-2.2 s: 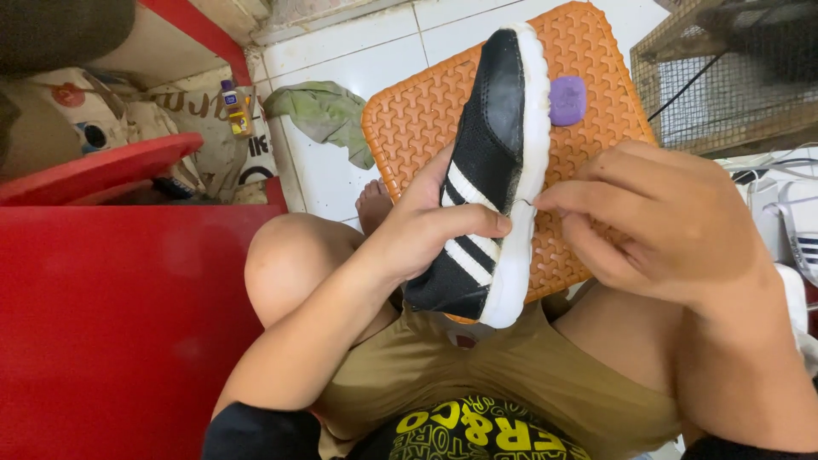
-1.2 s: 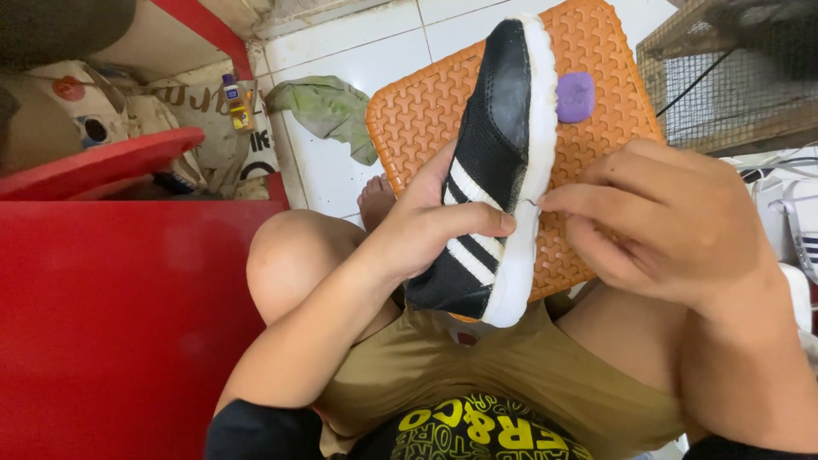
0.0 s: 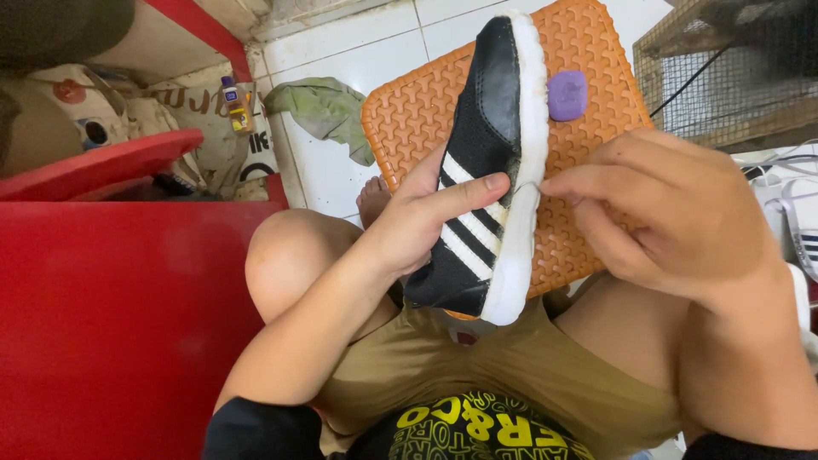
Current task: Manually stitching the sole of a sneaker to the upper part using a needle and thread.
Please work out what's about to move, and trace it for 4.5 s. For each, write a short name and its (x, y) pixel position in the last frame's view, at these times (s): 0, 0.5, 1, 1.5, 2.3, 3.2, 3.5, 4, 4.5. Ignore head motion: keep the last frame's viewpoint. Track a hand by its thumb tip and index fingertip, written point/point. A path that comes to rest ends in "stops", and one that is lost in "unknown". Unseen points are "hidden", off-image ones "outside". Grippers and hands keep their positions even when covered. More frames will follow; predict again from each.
thin metal hooked needle tool: (539, 189) (535, 202) (536, 200) (538, 199) (544, 207) stops

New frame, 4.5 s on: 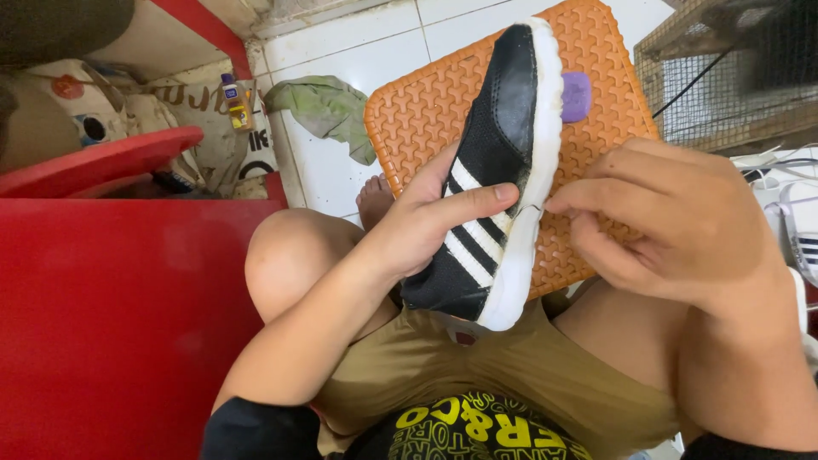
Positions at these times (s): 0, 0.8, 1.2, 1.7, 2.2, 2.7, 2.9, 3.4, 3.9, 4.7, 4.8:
black sneaker with white stripes and sole: (496, 175) (496, 172) (497, 174) (496, 173) (495, 173) (496, 174) (496, 174) (496, 174) (496, 174) (514, 163) (510, 154)
thin metal hooked needle tool: (543, 210) (550, 203) (545, 209) (544, 210) (544, 206) (544, 205) (542, 208) (543, 209) (542, 208) (665, 115) (662, 98)
left hand: (510, 194)/(514, 161) (512, 191)/(508, 168) (510, 192)/(509, 165) (510, 191)/(506, 168) (511, 190)/(508, 167) (510, 192)/(506, 170) (511, 191)/(506, 170) (510, 191)/(513, 163) (511, 195)/(513, 167) (537, 196)/(526, 149) (522, 176)/(515, 128)
right hand: (578, 202)/(553, 204) (584, 195)/(560, 198) (582, 198)/(559, 197) (581, 197)/(558, 196) (583, 194)/(555, 195) (581, 195)/(556, 197) (580, 196)/(555, 201) (578, 199)/(554, 202) (577, 201)/(552, 204) (672, 116)/(634, 106) (693, 106)/(655, 73)

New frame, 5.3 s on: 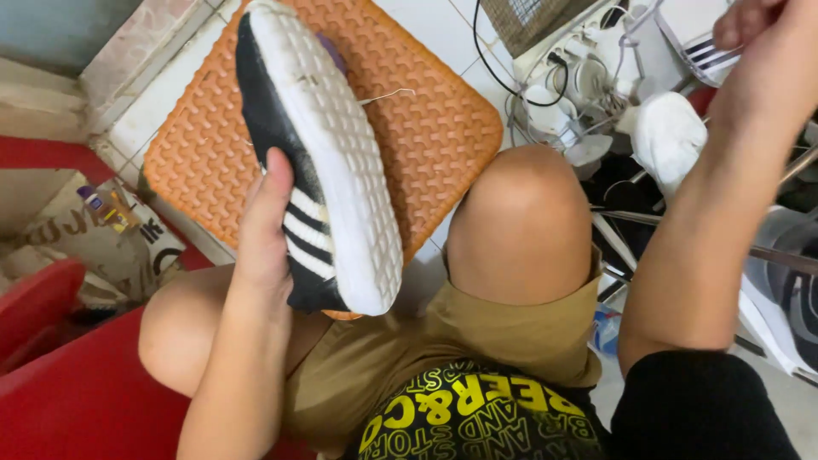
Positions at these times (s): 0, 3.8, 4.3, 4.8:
black sneaker with white stripes and sole: (322, 164) hidden hidden (350, 166)
right hand: outside (597, 56)/(602, 32) (592, 33)/(589, 28) (560, 85)/(557, 75)

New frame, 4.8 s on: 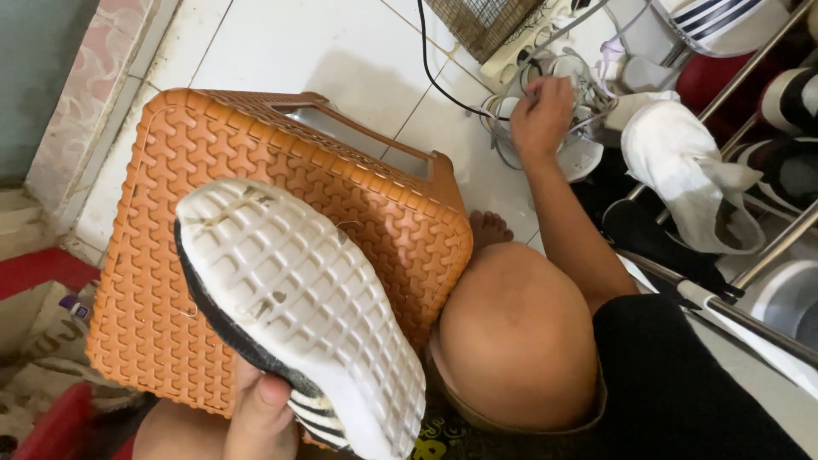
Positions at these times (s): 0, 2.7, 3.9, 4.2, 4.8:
black sneaker with white stripes and sole: (304, 313) outside (153, 440) (185, 414) (165, 430)
thin metal hooked needle tool: (345, 225) (345, 225) (337, 247) (341, 281) (327, 290)
left hand: outside/(289, 397) outside outside/(143, 371) (159, 446)/(93, 352) (124, 458)/(101, 367)
right hand: (534, 103)/(529, 93) (225, 120)/(215, 123) (262, 379)/(237, 386) (267, 394)/(236, 410) (279, 379)/(239, 395)

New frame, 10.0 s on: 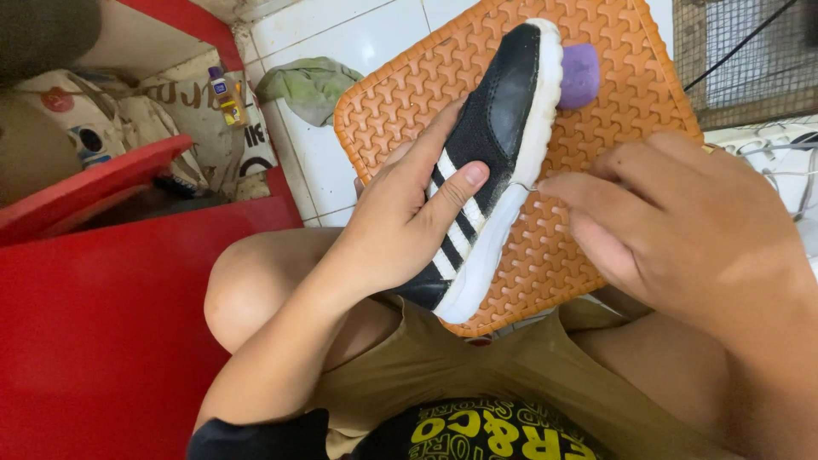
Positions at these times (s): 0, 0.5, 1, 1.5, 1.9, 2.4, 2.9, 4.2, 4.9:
black sneaker with white stripes and sole: (491, 169) (491, 168) (491, 168) (493, 211) (475, 166) (472, 151) (482, 142) (491, 168) (491, 169)
thin metal hooked needle tool: (533, 189) (533, 188) (533, 190) (591, 225) (581, 186) (581, 149) (541, 177) (530, 186) (533, 184)
left hand: (477, 166)/(467, 99) (478, 167)/(466, 99) (476, 168)/(462, 99) (480, 223)/(467, 148) (467, 185)/(446, 126) (457, 168)/(429, 111) (483, 168)/(451, 77) (479, 181)/(462, 106) (480, 180)/(463, 105)
right hand: (577, 203)/(550, 186) (582, 199)/(549, 185) (578, 201)/(548, 184) (601, 225)/(562, 223) (578, 191)/(558, 194) (580, 157)/(561, 156) (584, 176)/(560, 167) (568, 190)/(550, 184) (569, 189)/(553, 184)

